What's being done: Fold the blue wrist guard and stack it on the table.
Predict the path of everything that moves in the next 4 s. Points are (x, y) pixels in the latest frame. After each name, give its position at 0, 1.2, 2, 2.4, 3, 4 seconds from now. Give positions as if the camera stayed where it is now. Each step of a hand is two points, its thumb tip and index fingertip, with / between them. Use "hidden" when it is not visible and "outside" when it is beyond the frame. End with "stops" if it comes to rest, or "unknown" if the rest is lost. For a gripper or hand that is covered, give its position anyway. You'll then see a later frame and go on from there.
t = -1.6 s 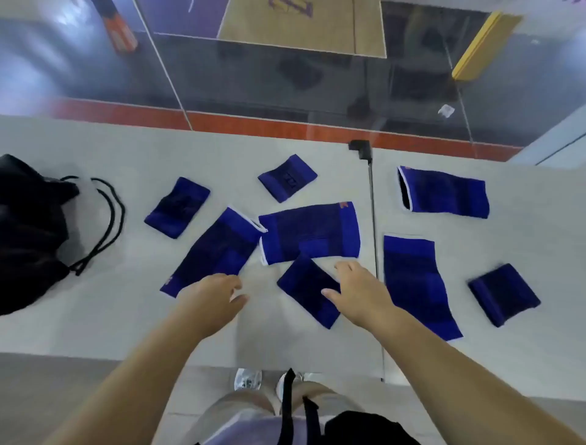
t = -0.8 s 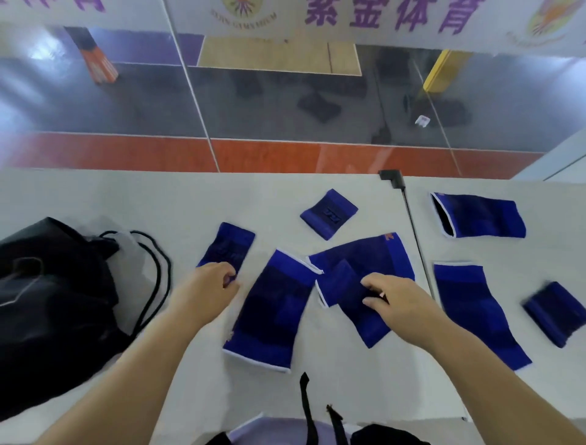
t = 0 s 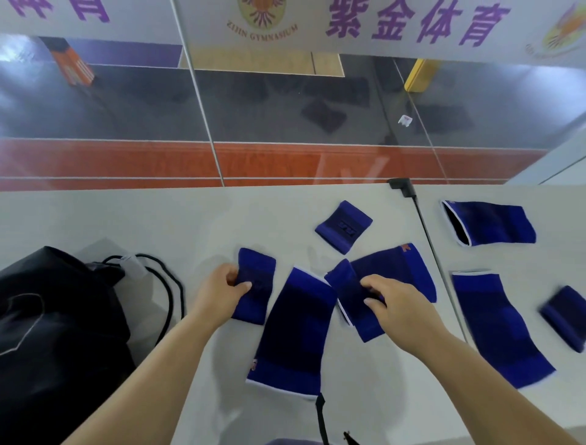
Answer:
small blue wrist guard: (355, 299) (236, 297) (238, 290) (232, 301) (230, 304) (218, 285)
small blue wrist guard: (253, 285) (237, 300) (240, 294) (233, 304) (231, 308) (216, 290)
left hand: (248, 282)/(246, 278) (224, 305)/(227, 290) (226, 289)/(226, 278) (224, 298)/(215, 279) (221, 352)/(231, 321) (310, 253)/(301, 246)
right hand: (367, 295)/(357, 284) (247, 290)/(249, 278) (247, 285)/(247, 279) (255, 293)/(260, 282) (275, 306)/(279, 291) (367, 295)/(364, 279)

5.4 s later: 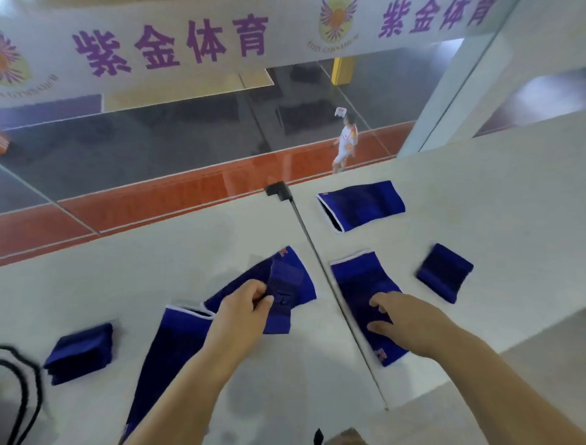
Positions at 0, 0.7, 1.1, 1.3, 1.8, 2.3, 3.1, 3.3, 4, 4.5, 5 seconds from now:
small blue wrist guard with logo: (281, 295) (411, 287) (430, 291) (442, 287) (439, 290) (440, 293) (446, 284) (452, 278) (380, 307) (247, 374) (86, 432)
small blue wrist guard: (444, 273) (448, 273) (464, 278) (484, 283) (488, 272) (439, 287) (445, 282) (451, 277) (379, 307) (247, 374) (88, 431)
left hand: (268, 293)/(271, 298) (399, 285)/(404, 283) (418, 287)/(419, 280) (429, 287)/(432, 280) (425, 292)/(424, 286) (419, 283)/(423, 287) (432, 283)/(427, 274) (424, 284)/(428, 266) (371, 314)/(353, 295) (237, 382)/(224, 360) (65, 440)/(43, 425)
right hand: (367, 321)/(367, 300) (460, 278)/(464, 267) (475, 288)/(468, 263) (496, 295)/(492, 268) (503, 274)/(501, 272) (454, 289)/(449, 286) (459, 279)/(447, 267) (464, 273)/(455, 258) (391, 304)/(381, 290) (265, 355)/(252, 341) (194, 388)/(186, 367)

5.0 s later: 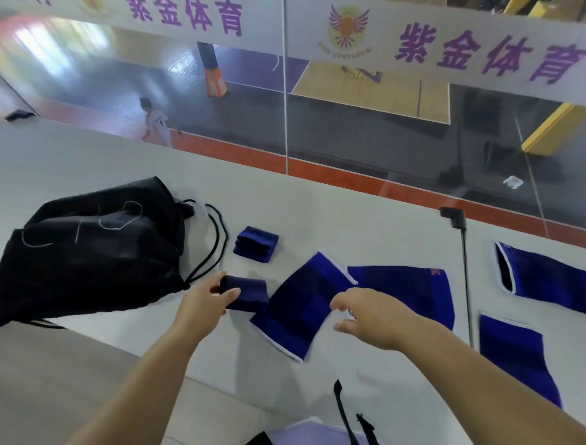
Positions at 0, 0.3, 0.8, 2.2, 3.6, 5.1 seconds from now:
small blue wrist guard with logo: (244, 294) (244, 290) (248, 279) (243, 271) stops
small blue wrist guard: (244, 294) (244, 290) (248, 279) (243, 271) stops
long blue white-trimmed guard: (302, 305) (302, 305) (302, 305) (320, 298) (332, 300) (337, 303)
long blue white-trimmed guard: (403, 294) (403, 294) (403, 294) (425, 318) (404, 330) (339, 299)
left hand: (235, 288)/(224, 270) (230, 291)/(235, 279) (238, 303)/(246, 288) (317, 332)/(319, 306) (307, 342)/(304, 320) (315, 305)/(323, 271)
right hand: (332, 319)/(327, 300) (323, 313)/(320, 294) (329, 312)/(327, 294) (426, 355)/(424, 330) (420, 348)/(429, 331) (360, 327)/(360, 281)

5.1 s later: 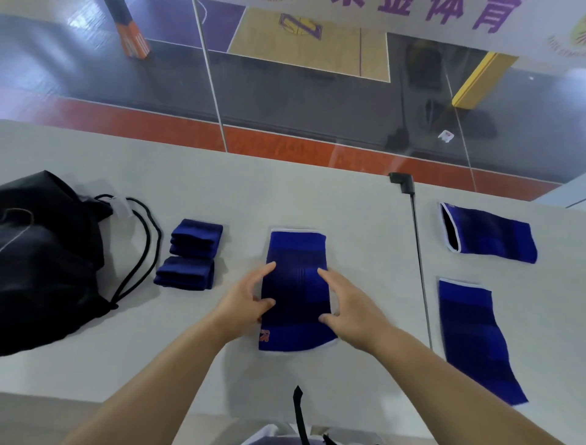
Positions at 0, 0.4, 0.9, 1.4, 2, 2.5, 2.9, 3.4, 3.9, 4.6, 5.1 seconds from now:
long blue white-trimmed guard: (295, 294) (299, 296) (300, 304) (297, 295) (294, 319) (298, 313) (268, 287) (256, 261) (250, 263) stops
long blue white-trimmed guard: (297, 290) (299, 293) (300, 301) (297, 292) (293, 315) (298, 310) (268, 284) (257, 257) (251, 258) stops
long blue white-trimmed guard: (476, 338) (476, 338) (476, 338) (476, 338) (476, 338) (476, 338) (476, 338) (476, 338) (476, 338) (485, 349) (497, 338)
left hand: (272, 300)/(277, 261) (270, 283)/(268, 263) (274, 288)/(270, 288) (281, 291)/(283, 264) (269, 301)/(270, 281) (306, 347)/(302, 345) (256, 350)/(279, 315) (251, 293)/(278, 269) (316, 303)/(308, 305) (464, 359)/(459, 327) (479, 339)/(464, 314)
right hand: (321, 315)/(317, 265) (321, 291)/(325, 275) (321, 298)/(324, 292) (322, 299)/(317, 270) (317, 305)/(319, 297) (342, 314)/(343, 292) (341, 318)/(342, 297) (338, 316)/(341, 296) (380, 339)/(378, 314) (506, 370)/(495, 341) (522, 346)/(503, 325)

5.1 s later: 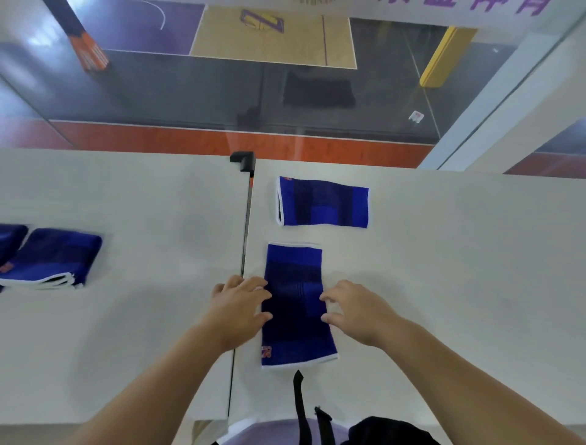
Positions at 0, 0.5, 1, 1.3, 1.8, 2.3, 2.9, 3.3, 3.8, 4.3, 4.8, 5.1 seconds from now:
long blue white-trimmed guard: (296, 306) (297, 301) (298, 302) (296, 304) (295, 300) (295, 300) (295, 304) (293, 306) (293, 310) (298, 304) (283, 283) (238, 293)
long blue white-trimmed guard: (322, 203) (322, 202) (366, 235) (371, 273) (370, 319) (381, 309) (300, 299) (293, 303) (292, 307) (298, 302) (283, 282) (240, 292)
left hand: (274, 309)/(275, 286) (280, 258)/(283, 242) (303, 279)/(305, 256) (301, 279)/(304, 255) (345, 301)/(340, 282) (362, 302)/(354, 296) (276, 294)/(276, 282) (271, 295)/(273, 287) (275, 295)/(265, 283) (273, 294)/(269, 292) (259, 283)/(263, 261) (211, 277)/(214, 271)
right hand: (321, 311)/(318, 292) (345, 221)/(348, 207) (376, 240)/(394, 230) (393, 280)/(398, 250) (397, 327)/(389, 286) (410, 307)/(397, 270) (320, 307)/(315, 263) (308, 299)/(312, 275) (313, 301)/(329, 284) (315, 295)/(323, 288) (295, 286)/(295, 249) (249, 274)/(246, 271)

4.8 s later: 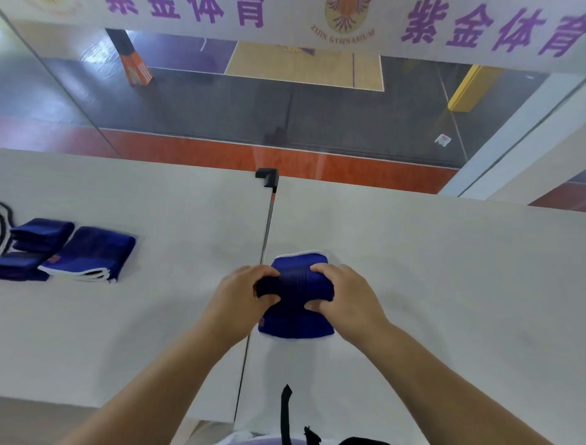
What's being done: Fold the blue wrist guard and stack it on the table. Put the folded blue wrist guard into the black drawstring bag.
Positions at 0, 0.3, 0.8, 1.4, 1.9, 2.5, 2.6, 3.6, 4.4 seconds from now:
long blue white-trimmed guard: (90, 257) (90, 257) (109, 256) (135, 269) (139, 292) (146, 299) (145, 302) hidden hidden
long blue white-trimmed guard: (90, 253) (90, 253) (107, 253) (133, 265) (136, 289) (142, 297) (142, 300) outside outside
long blue white-trimmed guard: (296, 295) (253, 301) (172, 255) (134, 263) (121, 264) (131, 269) (130, 271) outside outside
long blue white-trimmed guard: (296, 295) (252, 300) (168, 253) (129, 258) (116, 260) (125, 265) (125, 267) outside outside
left hand: (273, 294)/(278, 273) (229, 284)/(233, 278) (96, 256)/(99, 242) (98, 254)/(115, 271) (93, 266)/(97, 265) (103, 269)/(92, 273) (98, 271)/(90, 274) outside outside
right hand: (307, 300)/(309, 265) (264, 284)/(262, 281) (181, 232)/(174, 232) (145, 241)/(133, 235) (131, 251)/(137, 245) (134, 263)/(153, 250) (130, 264)/(156, 251) outside outside

